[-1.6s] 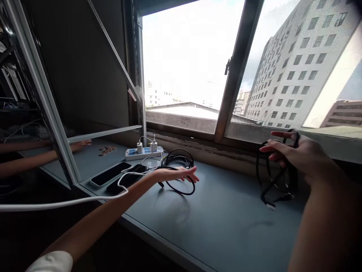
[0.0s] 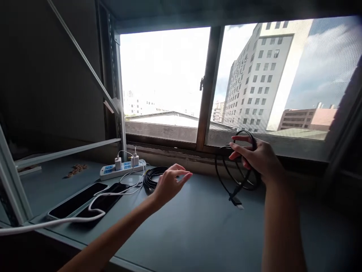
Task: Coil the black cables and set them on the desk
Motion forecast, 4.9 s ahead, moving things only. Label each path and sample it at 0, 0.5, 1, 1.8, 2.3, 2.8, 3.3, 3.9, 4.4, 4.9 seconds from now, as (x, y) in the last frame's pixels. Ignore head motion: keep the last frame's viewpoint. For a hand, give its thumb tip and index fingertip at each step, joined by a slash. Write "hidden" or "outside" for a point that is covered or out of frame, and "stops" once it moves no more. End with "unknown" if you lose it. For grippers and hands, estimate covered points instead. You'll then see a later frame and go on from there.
black HDMI cable: (238, 168) (223, 157) (228, 141) (221, 148) (215, 143) (215, 149) (217, 158) (222, 168) (205, 146) (220, 154)
left hand: (190, 174)/(190, 175) (227, 129)/(231, 139) (174, 116)/(183, 123) (170, 116)/(173, 139) (168, 114)/(179, 144) (182, 123)/(191, 151) (213, 136)/(211, 164) (213, 150)/(207, 134) (192, 130)/(184, 145) (209, 142)/(199, 152)
right hand: (230, 144)/(231, 139) (239, 130)/(226, 129) (292, 130)/(287, 126) (276, 132)/(265, 129) (226, 136)/(216, 132) (225, 142)/(220, 141) (214, 142)/(211, 152) (228, 143)/(223, 139) (216, 140)/(212, 136) (226, 133)/(220, 138)

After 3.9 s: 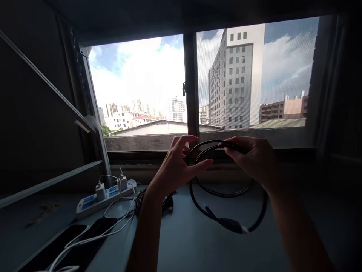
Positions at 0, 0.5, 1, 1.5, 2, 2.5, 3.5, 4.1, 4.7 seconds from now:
black HDMI cable: (225, 181) (200, 158) (219, 163) (207, 155) (218, 155) (246, 152) (209, 149) (215, 160) (209, 159)
left hand: (211, 162)/(200, 142) (182, 141)/(176, 160) (204, 150)/(195, 164) (189, 140)/(177, 159) (199, 143)/(188, 160) (236, 167)/(248, 206) (187, 140)/(190, 142) (203, 143)/(202, 147) (210, 143)/(202, 154)
right hand: (225, 149)/(219, 145) (212, 148)/(206, 144) (222, 139)/(216, 145) (219, 143)/(220, 139) (231, 139)/(261, 165) (246, 137)/(276, 170) (219, 139)/(231, 128) (222, 138)/(219, 128) (216, 142)/(216, 140)

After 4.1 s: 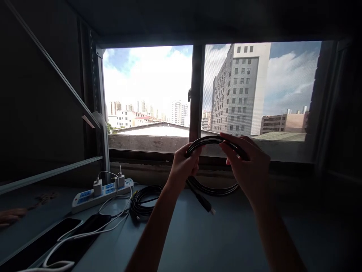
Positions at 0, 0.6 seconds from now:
right hand: (223, 145)/(221, 135) (217, 149)/(217, 146)

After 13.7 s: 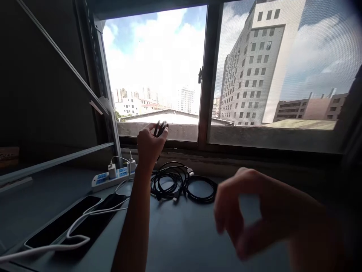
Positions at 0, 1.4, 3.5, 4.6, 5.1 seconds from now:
black HDMI cable: (159, 131) (164, 123) (269, 152) (267, 153) (240, 160)
left hand: (168, 129)/(164, 131) (163, 112)/(160, 119) (170, 170)/(168, 171) unknown
right hand: (219, 221)/(213, 207) (204, 149)/(205, 150) (251, 134)/(250, 135) (248, 135)/(247, 138) (232, 139)/(229, 150)

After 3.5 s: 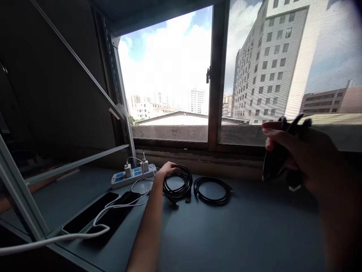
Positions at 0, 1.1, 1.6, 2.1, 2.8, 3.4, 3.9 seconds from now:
black HDMI cable: (284, 151) (281, 151) (252, 159) (213, 160) (210, 148) (207, 152) (205, 152)
right hand: (263, 132)/(262, 132) (259, 133)/(258, 136) (241, 138)/(240, 149) (213, 159)/(222, 173) (290, 116)/(275, 119) (289, 117)/(277, 119) unknown

